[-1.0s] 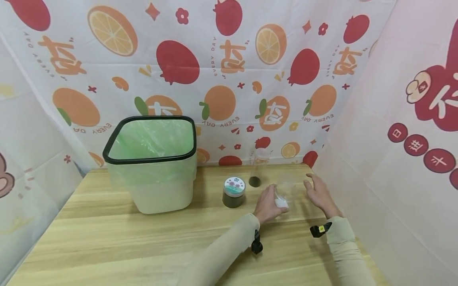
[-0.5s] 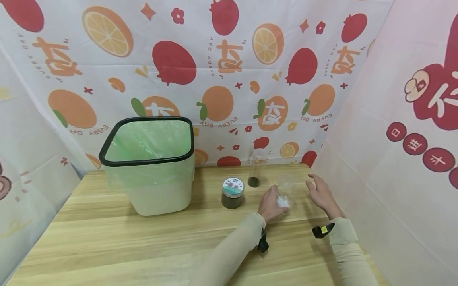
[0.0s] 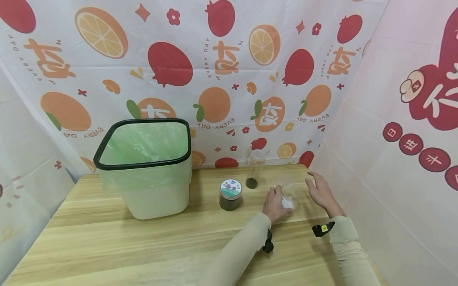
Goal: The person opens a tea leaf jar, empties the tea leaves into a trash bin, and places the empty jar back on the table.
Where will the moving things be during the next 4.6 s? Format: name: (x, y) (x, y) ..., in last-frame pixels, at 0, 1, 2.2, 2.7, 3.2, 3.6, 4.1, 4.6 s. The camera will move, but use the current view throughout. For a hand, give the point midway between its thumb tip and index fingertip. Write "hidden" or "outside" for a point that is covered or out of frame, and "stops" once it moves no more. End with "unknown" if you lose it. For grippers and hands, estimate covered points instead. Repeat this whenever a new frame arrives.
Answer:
left hand: (277, 200) (272, 197) (227, 177) (221, 182) (215, 188) (209, 193) (206, 196) (204, 196)
right hand: (297, 175) (295, 172) (269, 153) (258, 150) (250, 149) (245, 154) (247, 156) (253, 153)

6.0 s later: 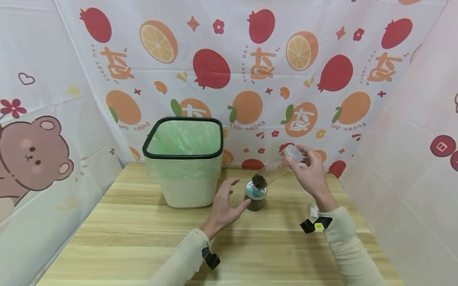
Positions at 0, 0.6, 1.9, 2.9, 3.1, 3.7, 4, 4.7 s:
tall clear jar with tea leaves: (275, 168) (265, 179) (253, 202) (251, 207) (252, 207) (251, 209) (249, 210) (247, 212)
translucent round jar lid: (293, 153) (284, 163) (274, 188) (271, 197) (273, 197) (270, 201) (270, 203) (270, 205)
left hand: (233, 190) (239, 192) (236, 207) (233, 215) (233, 215) (233, 219) (231, 219) (229, 221)
right hand: (280, 151) (270, 162) (252, 185) (253, 195) (254, 196) (249, 202) (248, 210) (251, 216)

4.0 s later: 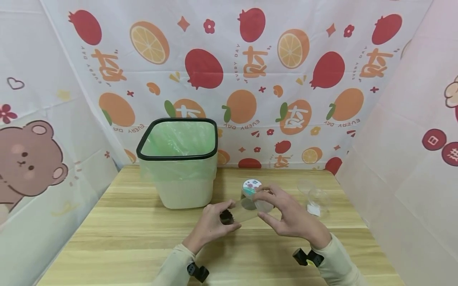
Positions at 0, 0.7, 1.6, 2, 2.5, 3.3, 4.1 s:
right hand: (243, 209) (247, 215) (245, 190) (244, 193) (242, 197) (239, 199) (244, 194)

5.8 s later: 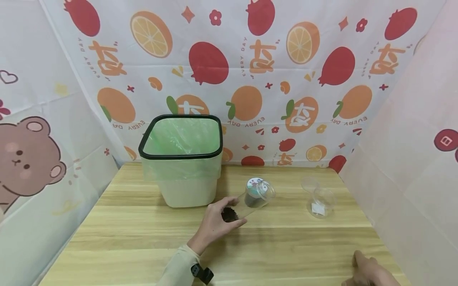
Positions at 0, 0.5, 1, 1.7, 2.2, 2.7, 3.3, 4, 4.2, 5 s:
tall clear jar with tea leaves: (248, 203) (245, 202) (244, 201) (245, 202) (243, 203) (243, 203) (243, 204) (242, 204) (241, 203) (229, 198)
translucent round jar lid: hidden hidden hidden (309, 172) (292, 167) (289, 174) (287, 179) (285, 185) hidden hidden
left hand: (231, 212) (228, 212) (227, 211) (227, 211) (226, 212) (226, 213) (226, 213) (224, 214) (223, 211) (213, 207)
right hand: (339, 279) (333, 262) (325, 213) (292, 171) (275, 166) (273, 172) (271, 178) (269, 178) (269, 172) (249, 151)

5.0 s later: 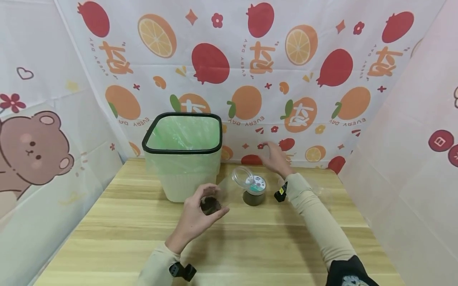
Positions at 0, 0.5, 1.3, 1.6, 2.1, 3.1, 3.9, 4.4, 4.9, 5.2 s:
tall clear jar with tea leaves: (226, 191) (213, 186) (180, 172) (173, 168) (165, 166) (135, 145) (142, 140) (142, 140) (144, 137) (148, 135)
left hand: (211, 200) (198, 196) (167, 185) (160, 182) (151, 179) (118, 156) (118, 147) (117, 146) (116, 141) (120, 138)
right hand: (248, 149) (230, 141) (209, 135) (199, 138) (198, 138) (200, 140) stops

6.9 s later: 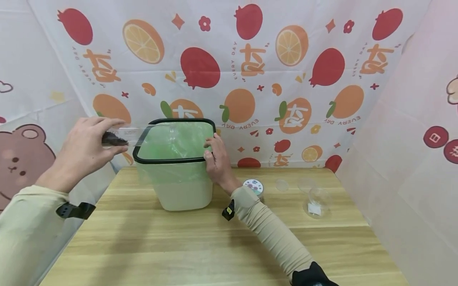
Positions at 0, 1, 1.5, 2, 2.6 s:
left hand: (111, 136) (119, 133) stops

